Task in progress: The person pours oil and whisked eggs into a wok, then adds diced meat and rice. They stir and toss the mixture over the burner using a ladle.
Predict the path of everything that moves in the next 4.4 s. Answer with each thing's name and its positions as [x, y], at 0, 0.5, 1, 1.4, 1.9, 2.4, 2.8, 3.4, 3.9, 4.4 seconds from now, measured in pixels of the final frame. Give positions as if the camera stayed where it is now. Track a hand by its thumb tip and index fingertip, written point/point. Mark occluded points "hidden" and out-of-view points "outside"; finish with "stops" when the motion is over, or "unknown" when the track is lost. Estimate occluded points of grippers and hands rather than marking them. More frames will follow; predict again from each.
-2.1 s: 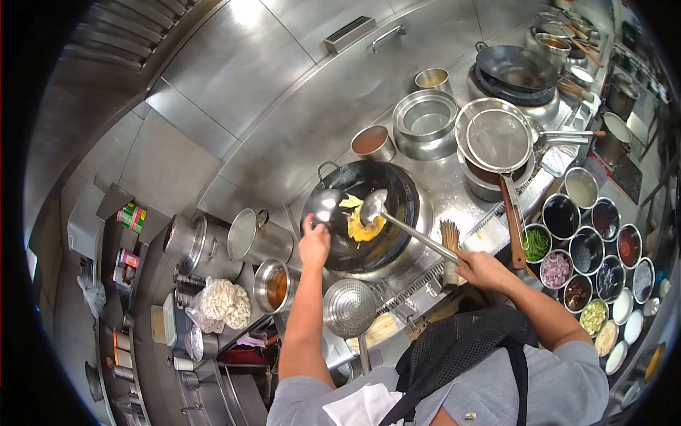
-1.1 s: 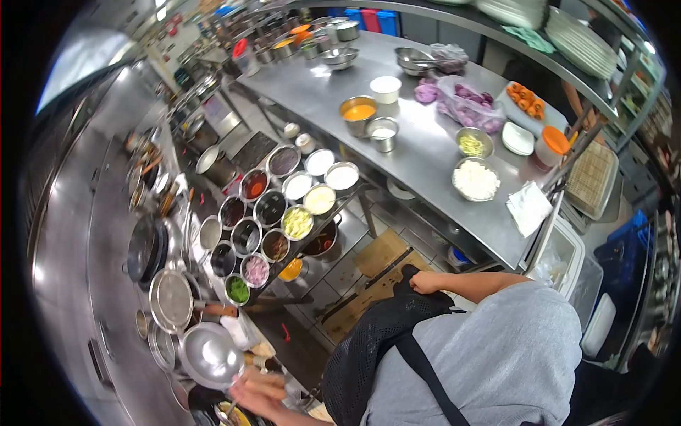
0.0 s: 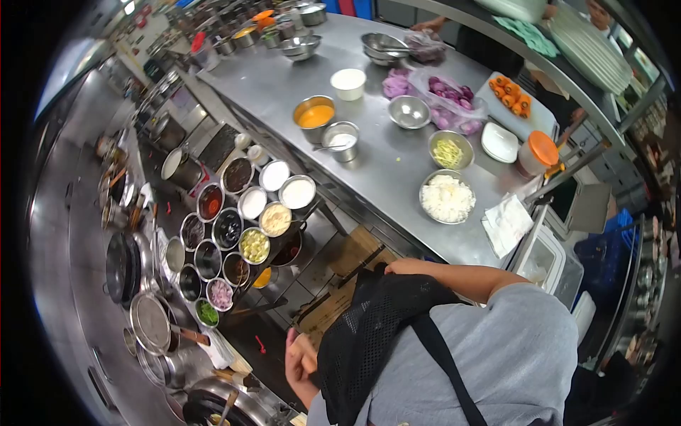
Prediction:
folded orange cloth: [306, 355] [290, 417] outside outside outside outside outside outside outside outside
left hand: [300, 345]/[295, 328] outside/[282, 405] outside outside outside outside outside outside outside outside
right hand: [389, 280]/[387, 274] [333, 320]/[331, 315] [268, 350]/[270, 347] [259, 348]/[256, 343] [257, 343]/[256, 339] [260, 337]/[259, 336] [255, 341]/[255, 338] [256, 341]/[254, 337] [185, 378]/[180, 377] [178, 335]/[159, 330]

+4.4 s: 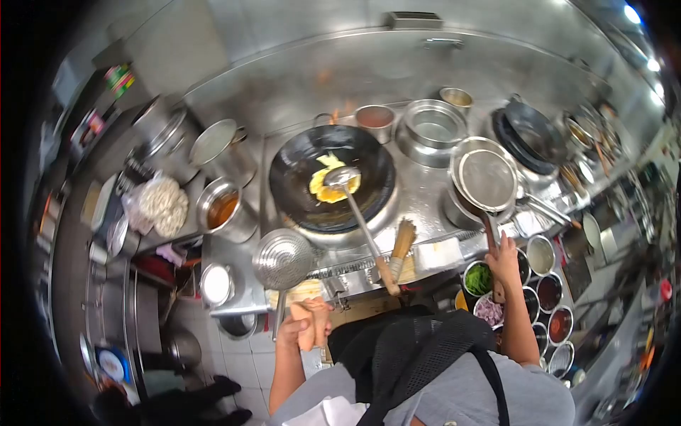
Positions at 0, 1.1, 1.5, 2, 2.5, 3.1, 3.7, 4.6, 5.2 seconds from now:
long steel ladle with wooden grip: [362, 224] [356, 200] [351, 209] [364, 215] [368, 199] [372, 200] [370, 195] [351, 208] [360, 209]
folded orange cloth: [310, 323] [275, 364] [301, 404] [238, 350] [218, 383] [228, 364] [188, 359] [233, 339] [248, 331]
left hand: [305, 322]/[326, 304] [272, 352]/[276, 356] [300, 383]/[309, 389] [230, 341]/[240, 336] [208, 393]/[240, 387] [235, 374]/[257, 380] [194, 365]/[215, 369] [210, 336]/[240, 318] [233, 327]/[253, 311]
right hand: [486, 253]/[502, 226] [342, 229]/[346, 215] [333, 228]/[334, 221] [359, 249]/[368, 225] [364, 238]/[370, 214] [371, 234]/[379, 211] [368, 228]/[375, 207] [361, 244]/[360, 222] [364, 249]/[369, 228]

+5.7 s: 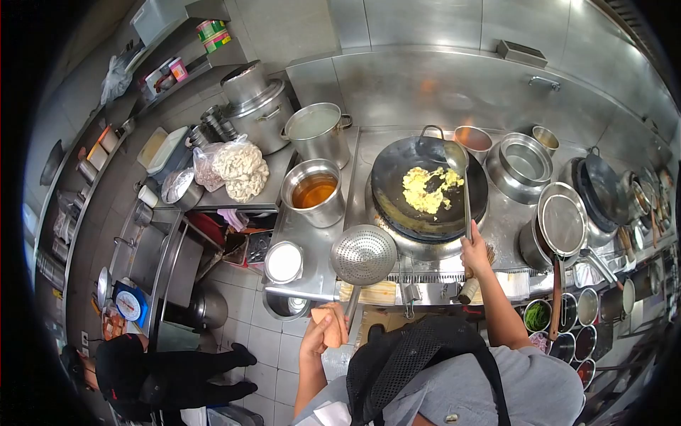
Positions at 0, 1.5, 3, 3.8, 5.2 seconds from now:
black two-handled wok: [429, 189] [428, 188] [421, 202] [427, 194] [428, 195]
long steel ladle with wooden grip: hidden [462, 229] [480, 227] [474, 240] [462, 229]
folded orange cloth: [331, 323] [398, 273] [425, 289] [423, 262] [428, 263]
left hand: [327, 313]/[335, 305] [402, 267]/[405, 261] [431, 274]/[427, 278] [425, 244]/[422, 245] [426, 248]/[426, 246]

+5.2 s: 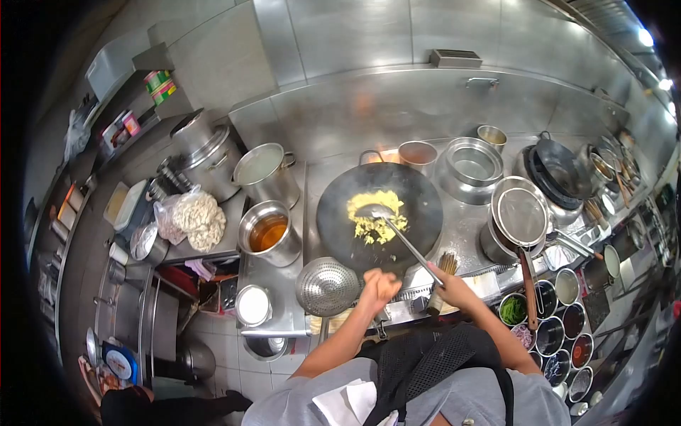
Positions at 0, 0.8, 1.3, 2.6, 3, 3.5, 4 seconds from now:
black two-handled wok: [379, 217] [376, 232] [376, 230] [377, 217] [376, 217] [376, 221] [380, 216]
long steel ladle with wooden grip: [410, 247] [415, 249] [411, 241] [419, 241] [404, 247] [422, 257] [457, 251]
folded orange cloth: [385, 284] [375, 313] [375, 307] [370, 282] [373, 282] [385, 286] [380, 278]
left hand: [381, 271]/[380, 269] [374, 296]/[370, 300] [374, 293]/[370, 293] [368, 268]/[369, 270] [371, 268]/[371, 268] [383, 273]/[381, 271] [376, 262]/[379, 265]
right hand: [442, 287]/[432, 261] [443, 289]/[437, 263] [435, 281]/[432, 255] [424, 275]/[426, 257] [417, 282]/[414, 267] [438, 310]/[441, 289] [459, 300]/[470, 280]

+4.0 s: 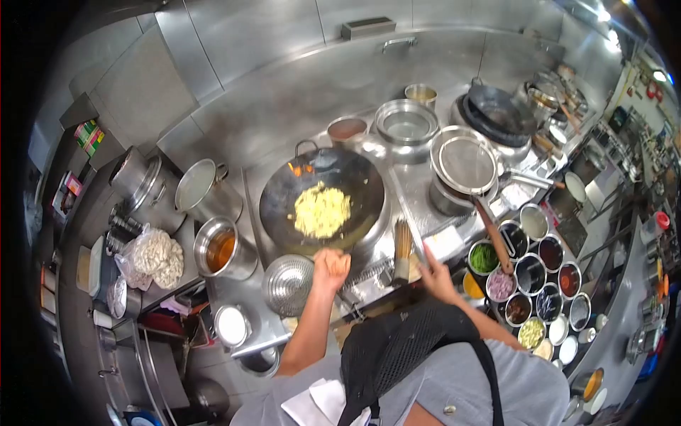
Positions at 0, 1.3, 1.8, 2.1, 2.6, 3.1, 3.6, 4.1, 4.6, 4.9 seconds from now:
long steel ladle with wooden grip: [406, 215] [433, 228] stops
steel rice bowl: hidden hidden outside outside outside outside outside [507, 391] [381, 248] [320, 192]
folded orange cloth: [335, 263] [333, 301] [334, 302] [385, 318] [415, 324] [423, 342] [429, 357] [341, 371] [301, 391] [330, 412]
left hand: [326, 248]/[330, 251] [319, 287]/[341, 295] [319, 278]/[342, 298] [390, 307]/[384, 324] [425, 323]/[420, 330] [464, 375]/[450, 369] [451, 354]/[438, 345] [356, 362]/[341, 358] [296, 376]/[299, 383] [315, 401]/[324, 404]
right hand: [420, 264]/[425, 241] [434, 298]/[440, 281] [425, 300]/[435, 290] [444, 391]/[447, 390] [478, 395]/[480, 389] outside outside [512, 409]/[514, 410] [404, 236]/[416, 236] [312, 174]/[318, 170]

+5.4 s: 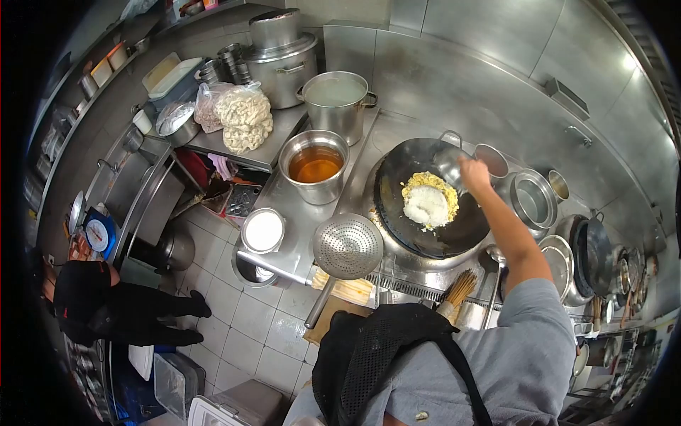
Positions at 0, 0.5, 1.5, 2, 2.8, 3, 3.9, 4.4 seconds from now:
long steel ladle with wooden grip: [494, 293] [494, 293] [494, 293] [494, 293] [494, 293] [494, 293] [482, 244] [474, 215]
steel rice bowl: [451, 167] [490, 204] outside outside outside outside hidden hidden
folded orange cloth: hidden hidden hidden hidden [377, 418] [382, 394] [359, 301] [401, 308]
left hand: [307, 375]/[312, 381] [288, 337]/[289, 344] [405, 408]/[397, 403] outside/[378, 424] [388, 412]/[393, 415] [394, 382]/[403, 388] [356, 292]/[370, 285] [406, 301]/[406, 294]
right hand: [465, 167]/[462, 163] [505, 217]/[509, 218] outside unknown

